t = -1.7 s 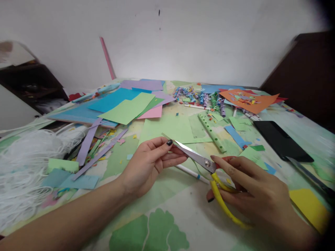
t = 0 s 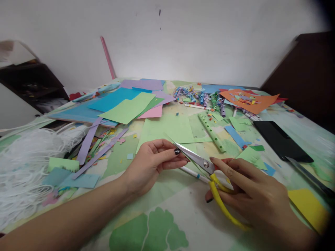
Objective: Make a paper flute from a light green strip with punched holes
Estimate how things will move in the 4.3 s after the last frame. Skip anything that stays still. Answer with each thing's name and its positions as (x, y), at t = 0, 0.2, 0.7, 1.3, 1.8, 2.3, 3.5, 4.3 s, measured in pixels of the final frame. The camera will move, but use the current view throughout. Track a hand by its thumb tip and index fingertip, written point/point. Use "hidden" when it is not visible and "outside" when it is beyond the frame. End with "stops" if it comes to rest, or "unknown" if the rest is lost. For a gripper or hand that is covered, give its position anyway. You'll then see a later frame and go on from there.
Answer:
left hand: (182, 151)/(179, 151) (182, 151)/(180, 152) (183, 152)/(182, 153) (173, 141)/(173, 142) (173, 142)/(175, 143) (171, 141)/(178, 145) (174, 145)/(179, 146) (177, 147)/(180, 146)

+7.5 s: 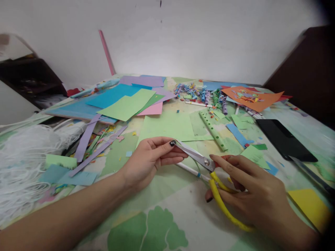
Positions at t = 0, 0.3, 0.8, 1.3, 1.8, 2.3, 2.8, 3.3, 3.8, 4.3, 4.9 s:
scissors with yellow and red handles: (209, 165) (209, 165) (209, 165) (208, 164) (208, 165) (209, 165) (207, 165) (225, 149) (231, 147) (235, 150) (250, 164)
thin light green paper strip: (183, 150) (182, 150) (183, 150) (182, 150) (183, 150) (183, 150) (184, 153) (183, 150) (168, 136) (167, 136) (159, 130)
left hand: (176, 144)/(179, 144) (176, 145)/(178, 143) (176, 144)/(179, 144) (174, 142)/(178, 143) (176, 143)/(180, 144) (175, 143)/(178, 144) (178, 145)/(181, 148) (169, 138)/(173, 139) (157, 128)/(160, 127) (154, 126)/(156, 126) (149, 125)/(151, 122)
right hand: (210, 182)/(213, 159) (210, 182)/(211, 160) (210, 181)/(213, 161) (212, 180)/(213, 159) (214, 176)/(214, 160) (216, 175)/(214, 162) (215, 174)/(212, 161) (219, 163)/(225, 144) (231, 154)/(229, 142) (230, 155)/(229, 145) (212, 181)/(211, 185)

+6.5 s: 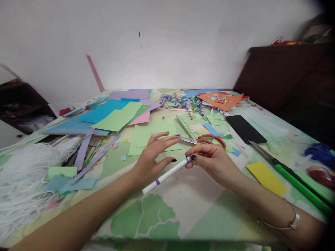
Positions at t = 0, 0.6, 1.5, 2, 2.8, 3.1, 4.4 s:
white pen with purple and blue bands: (169, 174) (165, 174) (164, 154) (167, 149) (164, 156) stops
thin light green paper strip: (141, 139) (156, 146) (156, 146) hidden hidden hidden hidden
long thin light green paper strip: (184, 147) (181, 160) (186, 164) (186, 163) (178, 169) (178, 171) (180, 174)
left hand: (174, 157)/(181, 142) (185, 168)/(187, 157) (187, 168)/(186, 155) (188, 170)/(189, 156) (185, 168)/(182, 159) (185, 169)/(182, 160) (185, 166)/(188, 167)
right hand: (191, 157)/(187, 154) (187, 162)/(184, 162) (188, 161)/(184, 162) (187, 159)/(184, 160) (186, 165)/(181, 159) (189, 163)/(181, 157) (186, 164)/(183, 166)

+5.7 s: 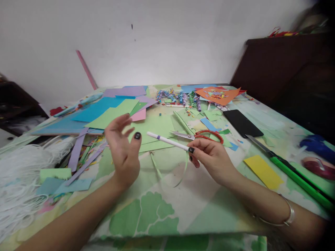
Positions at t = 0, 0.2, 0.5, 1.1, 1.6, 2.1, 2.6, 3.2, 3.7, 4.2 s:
white pen with purple and blue bands: (170, 142) (173, 142) (178, 154) (161, 178) (167, 150) (176, 131) (170, 136) (166, 143) (172, 150) (178, 148)
long thin light green paper strip: (177, 184) (175, 185) (180, 157) (170, 158) (178, 153) (175, 163) (166, 161) (163, 161) (170, 146) (166, 145)
left hand: (143, 137)/(130, 119) (169, 154)/(180, 155) (176, 163)/(188, 168) (170, 152)/(168, 152) (172, 155)/(168, 158) (184, 163)/(179, 176) (183, 164)/(184, 174) (183, 166)/(188, 168) (168, 155)/(174, 146) (155, 146)/(164, 140)
right hand: (189, 149)/(188, 152) (188, 148)/(187, 150) (185, 158)/(182, 158) (184, 171)/(181, 171) (192, 150)/(187, 152) (193, 142)/(190, 143) (188, 147)/(186, 148) (185, 153)/(179, 148) (187, 156)/(179, 155) (200, 150)/(196, 151)

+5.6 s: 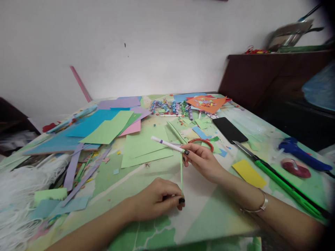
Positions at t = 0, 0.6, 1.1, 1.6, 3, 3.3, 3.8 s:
white pen with purple and blue bands: (170, 145) (171, 143) (172, 157) (167, 159) (159, 69) (156, 70) (143, 92)
long thin light green paper strip: (182, 174) (181, 172) (171, 155) (176, 153) (157, 101) (147, 111) (148, 114)
left hand: (183, 198)/(184, 212) (185, 193)/(185, 206) (169, 153)/(177, 158) (170, 150)/(175, 155) (149, 98)/(155, 103) (161, 106)/(163, 108) (159, 107)/(162, 98)
right hand: (187, 152)/(182, 150) (188, 149)/(181, 146) (185, 158)/(178, 156) (189, 155)/(182, 155) (181, 82)/(176, 79) (178, 85)/(172, 81) (165, 97)/(160, 94)

